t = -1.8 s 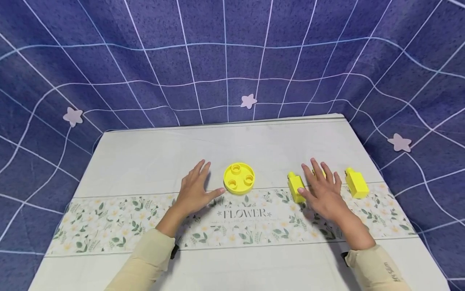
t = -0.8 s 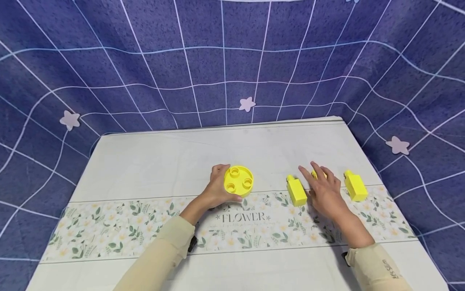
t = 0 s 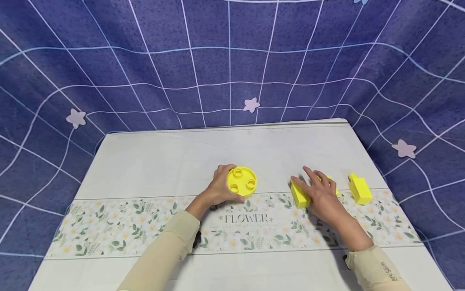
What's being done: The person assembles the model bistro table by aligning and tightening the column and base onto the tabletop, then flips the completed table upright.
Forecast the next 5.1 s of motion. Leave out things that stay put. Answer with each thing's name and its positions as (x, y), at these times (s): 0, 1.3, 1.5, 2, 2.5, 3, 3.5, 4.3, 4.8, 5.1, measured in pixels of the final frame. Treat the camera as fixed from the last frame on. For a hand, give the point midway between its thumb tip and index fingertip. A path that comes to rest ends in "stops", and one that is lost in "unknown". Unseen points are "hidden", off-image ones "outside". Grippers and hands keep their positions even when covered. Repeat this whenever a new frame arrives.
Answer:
yellow block leg with threaded tip: (299, 195) (280, 178) (273, 173) (256, 173) (250, 176) (249, 173) (254, 174) (256, 180) (250, 182) (249, 181)
right hand: (298, 187) (274, 180) (268, 175) (252, 173) (246, 178) (242, 170) (248, 171) (248, 176) (245, 181) (244, 175)

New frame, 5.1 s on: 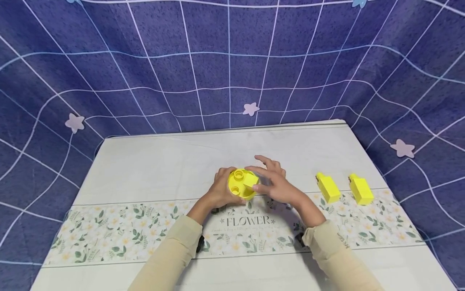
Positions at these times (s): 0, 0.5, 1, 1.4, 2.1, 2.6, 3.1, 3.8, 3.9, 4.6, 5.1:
yellow round tabletop with three sockets: (243, 184) (242, 185) (242, 185) (243, 185) (243, 184) (243, 185) (243, 184) (248, 184) (248, 184) (251, 184) (252, 185)
yellow block leg with threaded tip: (250, 183) (250, 178) (250, 177) (254, 176) (257, 180) (257, 180) (256, 183) (259, 185) (258, 187) (258, 190) (256, 192)
left hand: (236, 185) (237, 184) (237, 185) (236, 185) (237, 185) (236, 185) (237, 184) (242, 184) (242, 185) (245, 185) (246, 187)
right hand: (244, 177) (245, 179) (243, 174) (250, 174) (252, 178) (251, 175) (266, 172) (295, 173) (298, 173) (312, 175) (325, 182)

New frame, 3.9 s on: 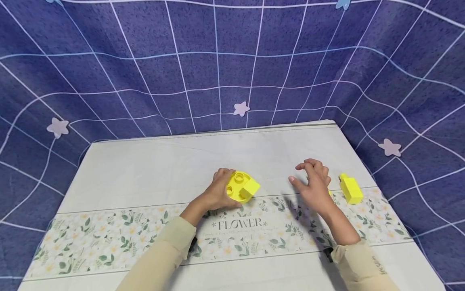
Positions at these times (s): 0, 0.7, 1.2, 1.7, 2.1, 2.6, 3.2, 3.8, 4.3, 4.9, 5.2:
yellow block leg with threaded tip: (249, 189) (249, 192) (247, 194) (244, 195) stops
yellow block leg with threaded tip: (331, 194) (331, 194) (331, 194) (321, 182) (321, 183) (319, 182) (317, 182) (312, 175) (278, 167) (254, 172) (254, 171)
right hand: (288, 174) (303, 175) (315, 183) (319, 188) (320, 191) (319, 197) (319, 193) (311, 177) (279, 171) (257, 176) (253, 176)

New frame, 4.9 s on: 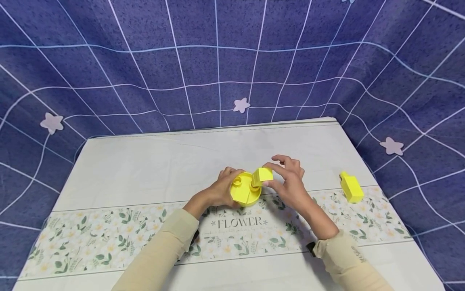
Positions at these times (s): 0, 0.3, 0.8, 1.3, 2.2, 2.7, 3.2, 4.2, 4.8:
yellow block leg with threaded tip: (262, 177) (259, 176) (256, 178) (258, 179) (255, 177) (251, 177) (258, 173) (261, 180) (258, 183)
right hand: (258, 175) (254, 175) (251, 179) (252, 178) (249, 177) (244, 171) (251, 170) (258, 179) (253, 183)

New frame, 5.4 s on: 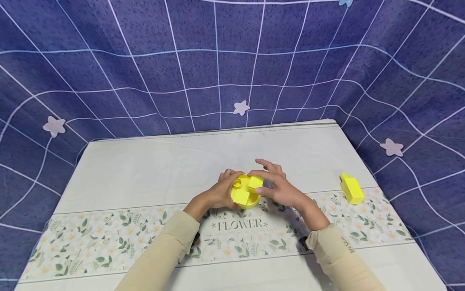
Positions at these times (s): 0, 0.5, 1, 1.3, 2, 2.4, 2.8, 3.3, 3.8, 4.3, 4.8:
yellow block leg with threaded tip: (255, 184) (251, 180) (252, 178) (253, 177) (257, 175) (258, 178) (260, 180) stops
right hand: (247, 183) (244, 178) (249, 178) (245, 173) (251, 173) (251, 176) (254, 180) (256, 179) (262, 175) (287, 175) (317, 173)

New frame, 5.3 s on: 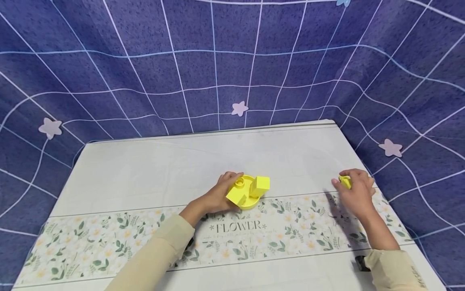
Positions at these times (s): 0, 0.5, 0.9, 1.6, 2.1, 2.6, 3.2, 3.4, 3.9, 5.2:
yellow round tabletop with three sockets: (246, 192) (246, 192) (246, 192) (246, 192) (246, 192) (249, 193) (250, 193) (253, 193) (254, 193) (256, 194)
yellow block leg with threaded tip: (236, 196) (236, 195) (234, 194) (234, 192) (233, 191) (233, 188) (234, 187) (236, 185) (238, 183) (244, 181)
yellow block leg with threaded tip: (259, 186) (260, 187) (259, 190) (259, 192) (259, 193) (257, 197) (257, 198) stops
yellow block leg with threaded tip: (347, 184) (351, 187) (350, 187) (347, 187) (345, 184) (337, 179) (325, 182) (313, 184) (307, 182) (280, 179)
right hand: (333, 177) (344, 187) (345, 192) (346, 193) (342, 186) (335, 181) (317, 180) (305, 183) (296, 179) (271, 179)

